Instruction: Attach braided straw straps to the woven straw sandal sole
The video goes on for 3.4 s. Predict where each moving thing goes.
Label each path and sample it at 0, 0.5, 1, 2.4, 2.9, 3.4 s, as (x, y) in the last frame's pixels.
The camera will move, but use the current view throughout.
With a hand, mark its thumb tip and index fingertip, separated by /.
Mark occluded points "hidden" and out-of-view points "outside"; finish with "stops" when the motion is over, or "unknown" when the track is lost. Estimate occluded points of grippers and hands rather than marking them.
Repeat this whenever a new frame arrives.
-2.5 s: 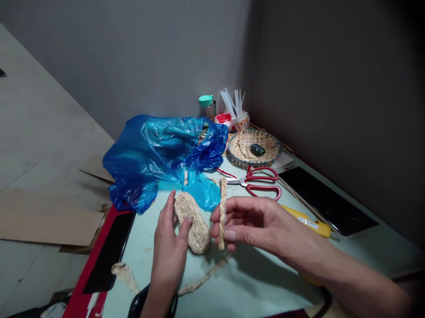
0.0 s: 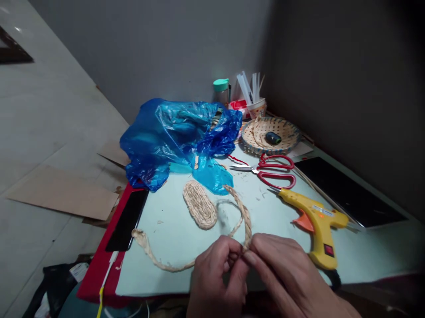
braided straw rope: (239, 225) (227, 220) (219, 223) (237, 234) (241, 227) (244, 225)
left hand: (243, 254)/(243, 269) (246, 302)/(228, 311) (211, 254)/(215, 271) outside outside (262, 282)/(260, 312)

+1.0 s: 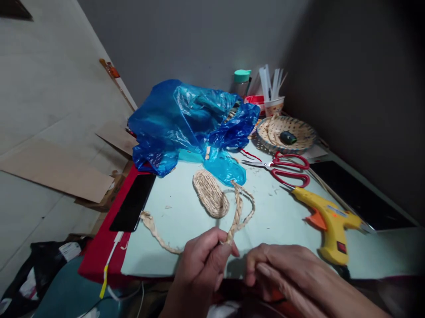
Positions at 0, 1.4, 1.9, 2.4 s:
braided straw rope: (239, 212) (258, 223) (269, 216) (270, 215)
left hand: (231, 240)/(233, 257) outside outside (287, 271)/(283, 299)

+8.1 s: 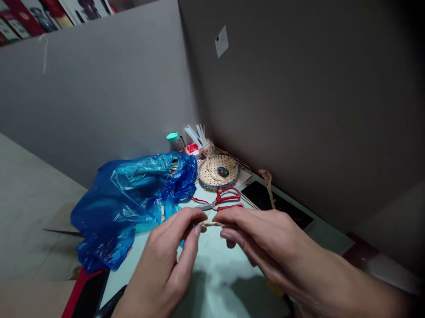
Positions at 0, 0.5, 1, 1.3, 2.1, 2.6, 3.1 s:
braided straw rope: (212, 224) (211, 219) (214, 222) (207, 223) (270, 258) (277, 264) (279, 284)
left hand: (204, 228)/(210, 232) (210, 225)/(213, 246) (212, 228)/(213, 251) (201, 229)/(216, 227) (207, 249)/(219, 234) (209, 244)/(211, 221) (211, 241)/(226, 233)
right hand: (224, 239)/(213, 233) (214, 207)/(222, 228) (216, 206)/(219, 222) (213, 215)/(200, 205) (232, 194)/(224, 200) (237, 205)/(247, 232) (232, 250)/(249, 261)

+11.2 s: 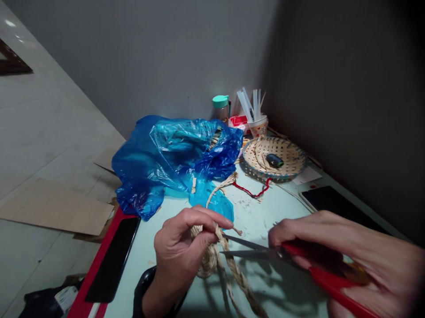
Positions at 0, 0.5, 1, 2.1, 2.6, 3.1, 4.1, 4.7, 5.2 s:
braided straw rope: (232, 269) (242, 273) (238, 279) outside outside outside outside (202, 275) (208, 251)
red-handled scissors: hidden hidden (307, 262) (285, 214) stops
left hand: (214, 228)/(222, 237) (227, 234)/(237, 228) (226, 231)/(241, 237) (228, 235)/(253, 230) (232, 235)/(245, 234) (253, 250)/(262, 262) (181, 261)/(187, 288) (185, 259)/(190, 285) (172, 240)/(181, 265)

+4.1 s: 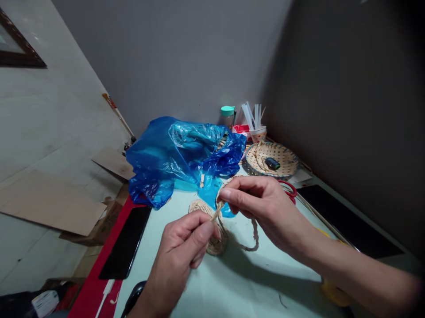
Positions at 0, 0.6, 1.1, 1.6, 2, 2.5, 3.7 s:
braided straw rope: (251, 246) (233, 223) (236, 208) (242, 191) (230, 175) (250, 163) (259, 156)
left hand: (214, 217)/(216, 239) (216, 217)/(218, 238) (206, 202)/(213, 221) (188, 179)/(195, 194) (210, 176)/(222, 180) (252, 170)/(263, 183) (238, 125)/(237, 136)
right hand: (216, 191)/(226, 207) (234, 173)/(240, 190) (245, 192)/(246, 202) (243, 154)/(248, 194) (234, 177)/(239, 205) (252, 167)/(247, 186) (264, 160)/(278, 179)

